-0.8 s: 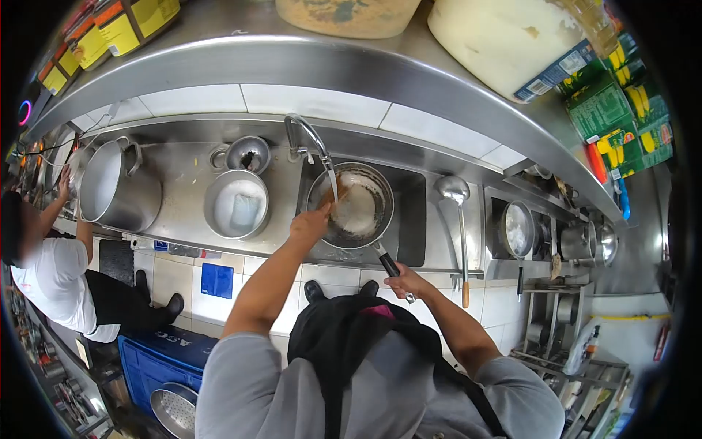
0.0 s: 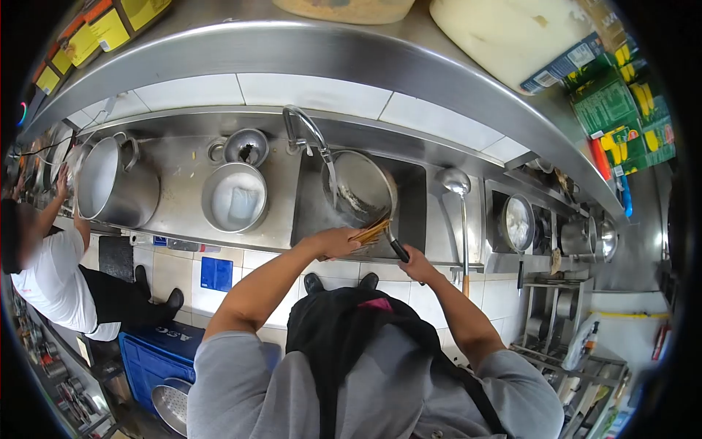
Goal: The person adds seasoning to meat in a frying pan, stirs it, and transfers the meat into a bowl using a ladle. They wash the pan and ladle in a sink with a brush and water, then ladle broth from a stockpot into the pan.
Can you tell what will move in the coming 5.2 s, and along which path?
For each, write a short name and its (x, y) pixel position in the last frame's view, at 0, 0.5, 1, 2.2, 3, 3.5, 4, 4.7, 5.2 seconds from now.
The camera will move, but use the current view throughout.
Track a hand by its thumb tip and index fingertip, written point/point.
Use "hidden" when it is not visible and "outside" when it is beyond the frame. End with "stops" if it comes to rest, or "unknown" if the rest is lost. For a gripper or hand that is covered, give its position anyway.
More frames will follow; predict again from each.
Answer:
steel frying pan with black handle: (360, 192) (356, 205) (358, 206) (361, 205) (376, 191) (392, 199) (434, 221) (533, 361) (547, 313)
bamboo wok brush: (366, 234) (314, 177) (346, 233) (262, 197) stops
left hand: (356, 243)/(363, 229) (313, 199)/(316, 186) (338, 236)/(348, 221) (264, 232)/(259, 202) (368, 225)/(374, 214) (331, 181)/(336, 169) (325, 176)/(321, 173) (465, 279)/(460, 271) (443, 262)/(436, 251)
right hand: (397, 262)/(402, 254) (391, 273)/(391, 262) (387, 276)/(390, 269) (392, 277)/(395, 272) (403, 278)/(403, 264) (421, 276)/(423, 262) (455, 309)/(458, 296) (497, 385)/(498, 383) (526, 347)/(526, 347)

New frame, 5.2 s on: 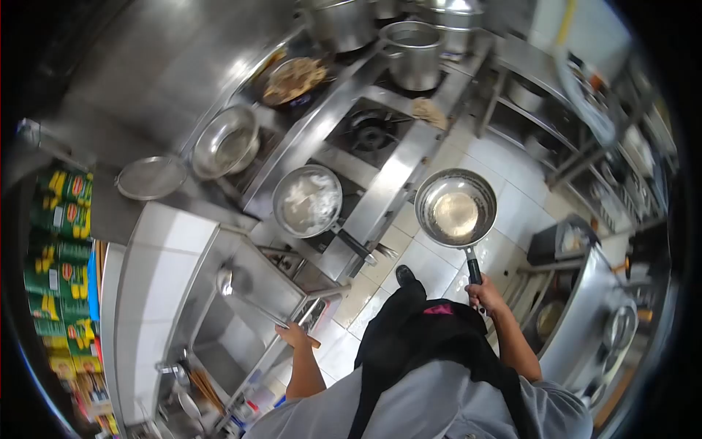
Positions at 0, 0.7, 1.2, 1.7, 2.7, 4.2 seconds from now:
steel frying pan with black handle: (455, 209) (377, 125) (398, 134) (432, 135) outside outside
steel ladle with wooden handle: (263, 309) (309, 260) (489, 294) (527, 306) outside outside
left hand: (291, 321)/(281, 319) (345, 282)/(351, 286) (513, 273)/(515, 277) (537, 282)/(537, 286) outside outside
right hand: (466, 286)/(471, 280) (427, 164)/(430, 162) (436, 172)/(440, 170) (474, 151)/(476, 158) (478, 26)/(477, 25) outside/(451, 0)

